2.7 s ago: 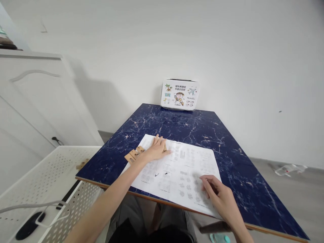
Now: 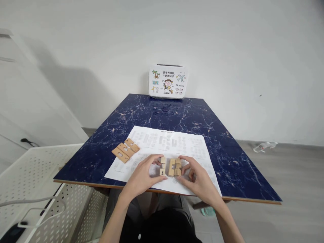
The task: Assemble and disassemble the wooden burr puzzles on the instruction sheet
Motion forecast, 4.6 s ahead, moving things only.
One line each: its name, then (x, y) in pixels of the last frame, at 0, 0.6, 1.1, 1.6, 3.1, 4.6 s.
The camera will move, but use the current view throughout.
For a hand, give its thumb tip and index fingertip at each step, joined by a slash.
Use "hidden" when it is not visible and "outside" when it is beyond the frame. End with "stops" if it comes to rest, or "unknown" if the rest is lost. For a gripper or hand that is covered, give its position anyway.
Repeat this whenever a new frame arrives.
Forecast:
pale notched wooden puzzle bar: (178, 167) (179, 169) (188, 163) (186, 163) (171, 167) (182, 151)
left hand: (165, 177)/(164, 157) (165, 177)/(164, 157) (166, 179)/(164, 156) (164, 176)/(163, 155) (162, 174)/(162, 153) (160, 165)/(164, 162)
right hand: (179, 176)/(179, 158) (179, 176)/(179, 158) (186, 164)/(185, 161) (183, 167)/(184, 154) (170, 178)/(171, 156) (180, 161)/(178, 153)

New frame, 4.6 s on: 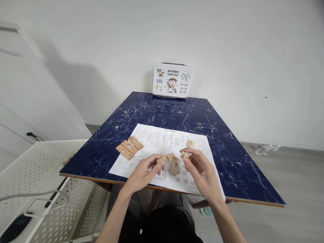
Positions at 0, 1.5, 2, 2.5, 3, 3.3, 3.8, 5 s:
pale notched wooden puzzle bar: (166, 159) (161, 164) (159, 157) (160, 159) (161, 159) (160, 159) (161, 162) (159, 167)
pale notched wooden puzzle bar: (187, 150) (164, 157) (161, 162) (161, 162) (162, 163) (160, 163) stops
left hand: (165, 162)/(168, 160) (167, 170)/(166, 150) (166, 169)/(164, 150) (167, 170)/(164, 151) (167, 170)/(165, 157) (167, 169)/(165, 157) (166, 173)/(165, 159) (161, 160)/(164, 156)
right hand: (185, 159)/(182, 151) (169, 164)/(165, 157) (173, 168)/(160, 162) (171, 166)/(166, 157) (171, 165)/(167, 157) (171, 166)/(165, 159) (169, 166)/(168, 158) (170, 165)/(170, 157)

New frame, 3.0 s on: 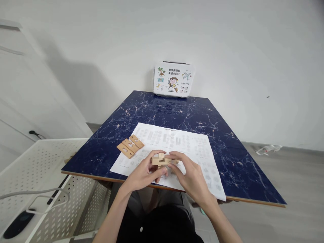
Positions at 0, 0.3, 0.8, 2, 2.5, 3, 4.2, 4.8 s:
pale notched wooden puzzle bar: (161, 157) (160, 158) (161, 161) (160, 166) (158, 160) (160, 165) (161, 173) (162, 176)
pale notched wooden puzzle bar: hidden hidden hidden hidden (176, 165) (181, 167) (172, 177) (164, 175)
pale notched wooden puzzle bar: (162, 161) (160, 161) (161, 162) (160, 160) (156, 154) (159, 159) (160, 167) (163, 171)
left hand: (168, 169)/(166, 156) (167, 167)/(166, 155) (167, 171)/(166, 158) (161, 158)/(165, 155) (166, 170)/(161, 150) (167, 178)/(165, 154) (169, 188)/(169, 159) (171, 189)/(174, 163)
right hand: (172, 164)/(167, 156) (171, 165)/(166, 157) (170, 164)/(169, 156) (170, 163)/(170, 156) (172, 173)/(174, 157) (189, 162)/(175, 168) (175, 174)/(173, 182) (166, 175)/(163, 169)

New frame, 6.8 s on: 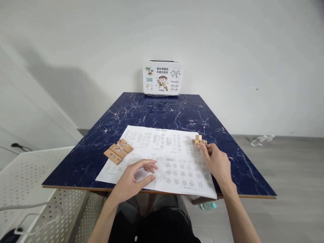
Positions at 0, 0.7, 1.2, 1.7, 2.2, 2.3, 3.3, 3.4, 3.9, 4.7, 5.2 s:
flat slotted wooden piece marked 2: (113, 157) (113, 157) (113, 157) (114, 157) (116, 158) (124, 148) (158, 162) (159, 162) (158, 163) (156, 161) (158, 165)
flat C-shaped wooden piece: (119, 151) (119, 151) (119, 151) (119, 151) hidden hidden (166, 158) (167, 161) stops
flat notched wooden piece marked 3: (126, 146) (126, 146) (126, 146) (126, 146) (131, 148) (140, 150) (176, 163) (176, 164) (175, 160) (175, 157) (171, 165)
left hand: (154, 176)/(157, 164) (153, 171)/(156, 165) (152, 170)/(155, 165) (131, 160)/(122, 147) (135, 152)/(130, 140) (143, 156)/(140, 142) (170, 177)/(165, 145) (170, 174)/(166, 147) (162, 175)/(158, 150) (160, 172)/(156, 148) (164, 180)/(154, 147)
right hand: (201, 145)/(205, 153) (206, 179)/(207, 187) (205, 179)/(207, 187) (204, 180)/(207, 189) (205, 180)/(207, 189) (205, 180)/(208, 190) (183, 179)/(181, 163) (178, 176)/(177, 158) (176, 168)/(176, 160) (176, 159)/(177, 157) (177, 165)/(173, 166)

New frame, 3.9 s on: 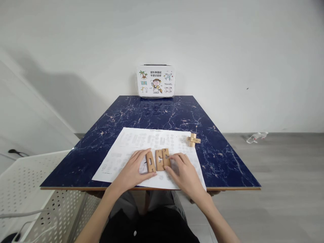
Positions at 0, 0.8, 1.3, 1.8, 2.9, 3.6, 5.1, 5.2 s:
flat slotted wooden piece marked 2: (150, 162) (148, 160) (148, 163) (146, 166) (155, 181) (154, 185) (177, 162) (177, 162)
flat C-shaped wooden piece: (159, 160) (159, 160) (159, 160) (159, 160) (159, 160) (159, 160) (154, 166) (152, 165)
flat notched wooden piece marked 3: (167, 158) (167, 155) (160, 162) (159, 165) (152, 178) (146, 181) (172, 159) (172, 159)
left hand: (155, 173)/(151, 150) (153, 170)/(148, 147) (154, 176)/(144, 146) (151, 187)/(141, 149) (157, 209)/(151, 161) (157, 215)/(149, 164) (151, 168)/(150, 167) (150, 167)/(149, 163)
right hand: (168, 166)/(168, 159) (169, 158)/(170, 156) (165, 161)/(163, 163) (163, 164)/(162, 166) (161, 171)/(161, 171) (162, 174)/(158, 178) (184, 160)/(180, 160) (184, 160)/(180, 160)

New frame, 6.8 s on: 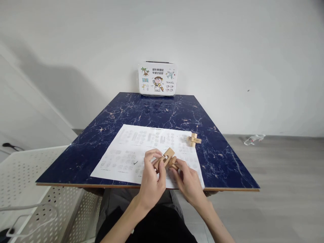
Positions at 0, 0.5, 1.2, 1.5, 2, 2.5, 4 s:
flat slotted wooden piece marked 2: (172, 163) (170, 163) (167, 164) (167, 164) (165, 167) (170, 163) (166, 163)
flat C-shaped wooden piece: (165, 159) (172, 161) (171, 156) (176, 163) (172, 165) (169, 167) (164, 165)
left hand: (162, 162)/(162, 158) (168, 165)/(167, 159) (163, 150)/(164, 145) (180, 148)/(180, 150) (186, 151)/(187, 156) (181, 154)/(180, 160) (167, 181)/(172, 157)
right hand: (173, 169)/(171, 163) (173, 169)/(172, 171) stops

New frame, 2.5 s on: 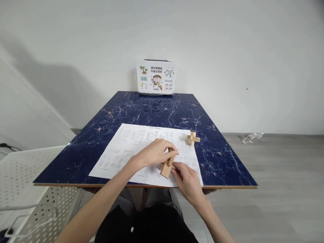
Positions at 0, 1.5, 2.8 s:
flat slotted wooden piece marked 2: (169, 162) (164, 162) (196, 152)
flat C-shaped wooden piece: (168, 166) (163, 164) (197, 154)
flat notched wooden piece marked 3: (174, 166) (167, 163) (197, 152)
left hand: (180, 153)/(179, 159) (166, 180)/(171, 156) (119, 159)/(120, 150)
right hand: (173, 169)/(170, 167) (172, 168)/(170, 168) (179, 170)/(181, 175)

